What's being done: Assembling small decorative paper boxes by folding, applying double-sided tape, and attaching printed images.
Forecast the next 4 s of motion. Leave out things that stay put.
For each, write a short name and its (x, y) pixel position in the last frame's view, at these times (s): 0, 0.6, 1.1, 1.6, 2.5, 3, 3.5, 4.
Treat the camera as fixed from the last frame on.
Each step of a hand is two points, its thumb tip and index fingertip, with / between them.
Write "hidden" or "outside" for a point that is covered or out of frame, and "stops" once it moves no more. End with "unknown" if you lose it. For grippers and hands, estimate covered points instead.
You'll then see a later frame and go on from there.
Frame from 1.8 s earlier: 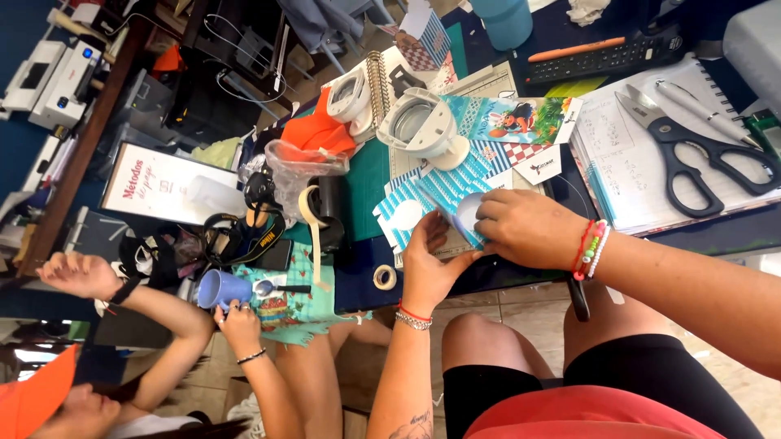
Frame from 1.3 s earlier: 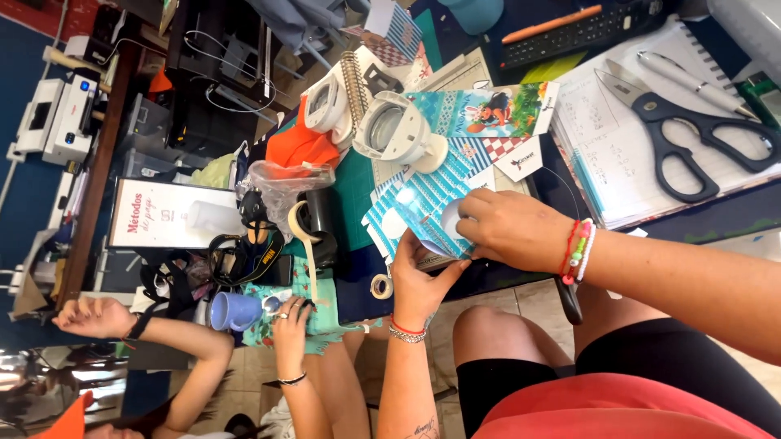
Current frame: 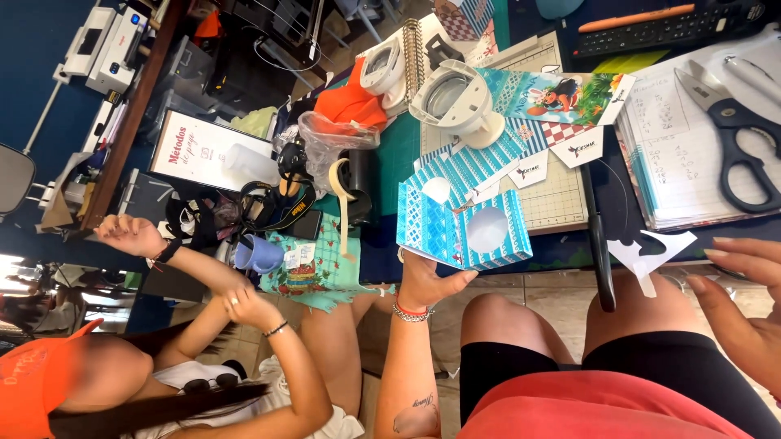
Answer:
blue striped paper box with round window: (492, 230) (557, 280) (563, 287) (571, 296) (604, 315) (593, 275) (590, 278) (593, 268)
folded Moana printed card: (428, 227) (477, 262) (494, 265) (512, 266) (546, 253) (465, 214) (466, 218) (455, 224)
left hand: (472, 271)/(448, 216) (515, 322)/(508, 244) (520, 338)/(505, 251) (526, 343)/(510, 252) (514, 287)/(521, 272) (463, 250)/(465, 250) (464, 254)/(469, 248) (465, 261)/(467, 254)
right hand: (697, 277)/(716, 256) (601, 297)/(590, 218) (580, 273)/(547, 266) (580, 288)/(545, 277) (589, 288)/(547, 282) (603, 277)/(572, 251) (601, 283)/(573, 249) (617, 281)/(591, 261)

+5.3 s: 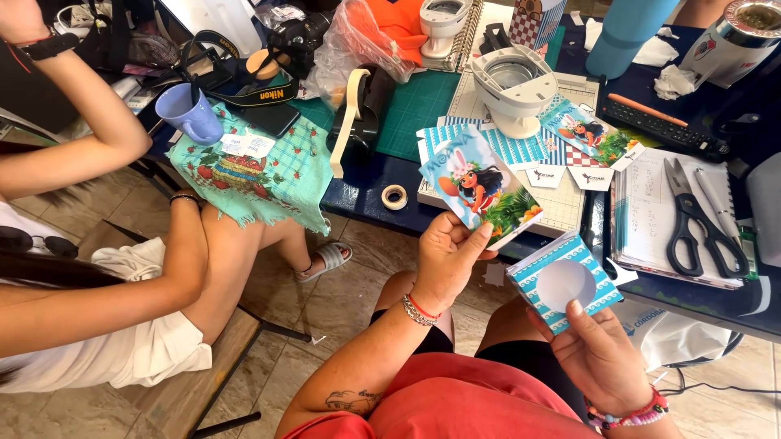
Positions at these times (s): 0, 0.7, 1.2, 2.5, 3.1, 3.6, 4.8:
blue striped paper box with round window: (564, 284) (558, 288) (599, 268) (499, 258) (518, 229) (499, 218) hidden
folded Moana printed card: (480, 189) (483, 193) (489, 237) (453, 282) (481, 212) (502, 192) (468, 202)
left hand: (487, 230)/(481, 221) (491, 240)/(485, 227) (475, 259)/(476, 251) (467, 274)/(472, 263) (469, 230)/(460, 213) (465, 228)/(447, 209) (449, 237)/(441, 226)
right hand: (573, 300)/(554, 274) (566, 305)/(548, 285) (628, 279)/(603, 260) (515, 256)/(511, 225) (502, 276)/(529, 196) (499, 244)/(519, 188) (515, 259)/(556, 210)

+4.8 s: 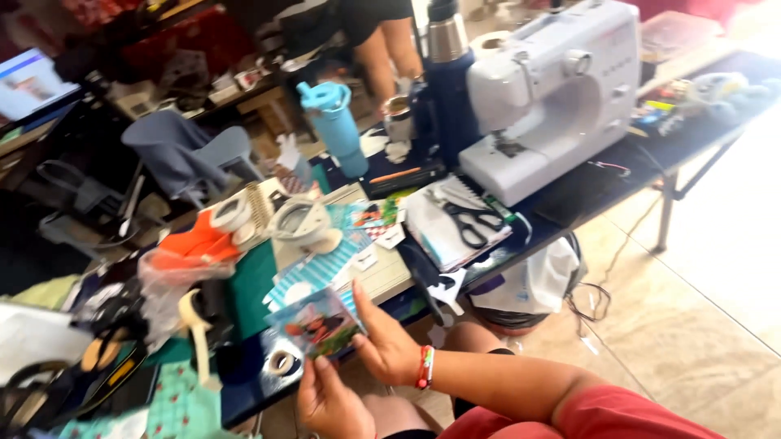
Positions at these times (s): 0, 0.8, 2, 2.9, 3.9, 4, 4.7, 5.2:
blue striped paper box with round window: hidden (336, 326) (364, 270) (374, 265) stops
folded Moana printed card: (317, 326) (357, 349) (288, 306) (306, 290) stops
small roll of double-sided tape: (281, 362) (281, 362) hidden (275, 365) (277, 392) (290, 392) (264, 385) (267, 378)
left hand: (322, 362)/(313, 359) (326, 371)/(303, 364) (277, 318)/(272, 305) (288, 381)/(268, 367) (277, 396)/(270, 399) (289, 397)/(284, 399) (266, 386)/(266, 380) (329, 392)/(354, 401)
right hand: (356, 341)/(357, 287) (367, 359)/(335, 322) (385, 286)/(367, 250) unknown

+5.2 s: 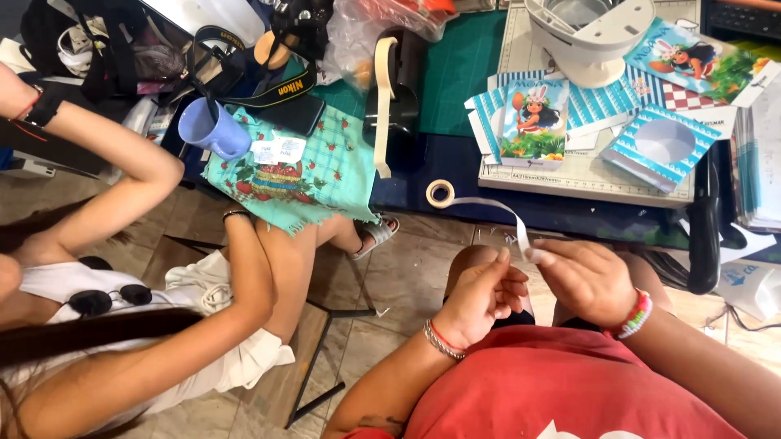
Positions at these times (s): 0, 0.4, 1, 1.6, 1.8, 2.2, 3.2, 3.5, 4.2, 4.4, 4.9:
black-handled scissors: outside outside outside (646, 345) (558, 307) (544, 297) (533, 292) (550, 300) outside outside outside
short strip of white tape: hidden hidden hidden hidden hidden hidden (460, 286) (473, 233) (499, 228) (555, 236) (722, 284)
left hand: (507, 255)/(523, 278) (503, 282)/(503, 284) (479, 282)/(465, 275) (471, 294)/(455, 282) (468, 299)/(453, 286) (468, 299)/(454, 288) (459, 294)/(455, 278) (475, 239)/(481, 199) (495, 237)/(493, 201) (549, 248)/(557, 232) (693, 306)/(699, 259)
right hand: (540, 265)/(535, 254) (542, 284)/(526, 253) outside (650, 392)/(612, 320) (569, 336)/(545, 316) (557, 324)/(532, 315) (550, 318)/(525, 313) (559, 332)/(535, 316) outside outside (749, 329)/(759, 299)

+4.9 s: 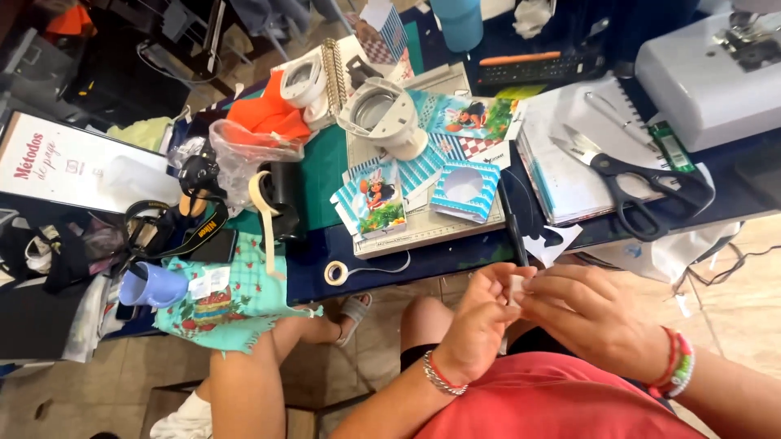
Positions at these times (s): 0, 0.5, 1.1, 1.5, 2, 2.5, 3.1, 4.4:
blue striped paper box with round window: (465, 191) (465, 191) (467, 196) (449, 268) (435, 277) (456, 281) (470, 285) (469, 292)
short strip of white tape: (516, 290) (573, 252) (595, 249) (571, 266) (573, 249) (539, 296) (519, 291) (499, 309)
left hand: (514, 313)/(510, 272) (478, 236)/(474, 153) (474, 240)/(470, 159) (415, 295)/(463, 224) (389, 272)/(475, 259) (455, 327)/(454, 243) (462, 330)/(449, 249) (450, 329)/(446, 250)
right hand: (533, 324)/(523, 298) (579, 259)/(576, 248) (591, 266)/(589, 258) (575, 282)/(570, 269) (524, 314)/(556, 230) (532, 317)/(525, 308) (525, 315)/(517, 312) (497, 298)/(493, 301)

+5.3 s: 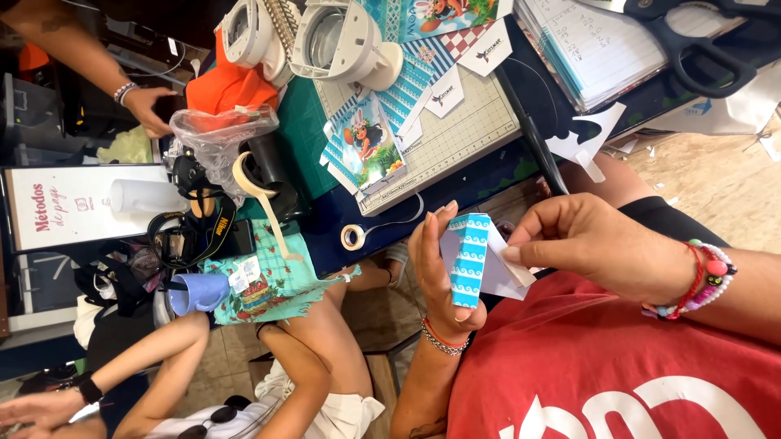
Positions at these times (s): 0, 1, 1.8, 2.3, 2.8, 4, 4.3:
blue striped paper box with round window: (473, 260) (469, 266) (468, 284) (466, 309) (452, 304) (449, 271) (471, 271)
short strip of white tape: (515, 266) (508, 264) (520, 273) (520, 280) (516, 274) (475, 250) (511, 258)
left hand: (462, 314)/(430, 218) (476, 329)/(425, 232) (468, 343)/(429, 244) (461, 369)/(422, 263) (418, 354)/(412, 250) (504, 278)/(511, 240) (508, 236)/(521, 249)
right hand: (506, 254)/(510, 261) (487, 247)/(515, 262) (502, 260)/(522, 269) (504, 275)/(537, 284) (516, 290)/(544, 292) (502, 283)/(503, 276) (537, 294)/(544, 306)

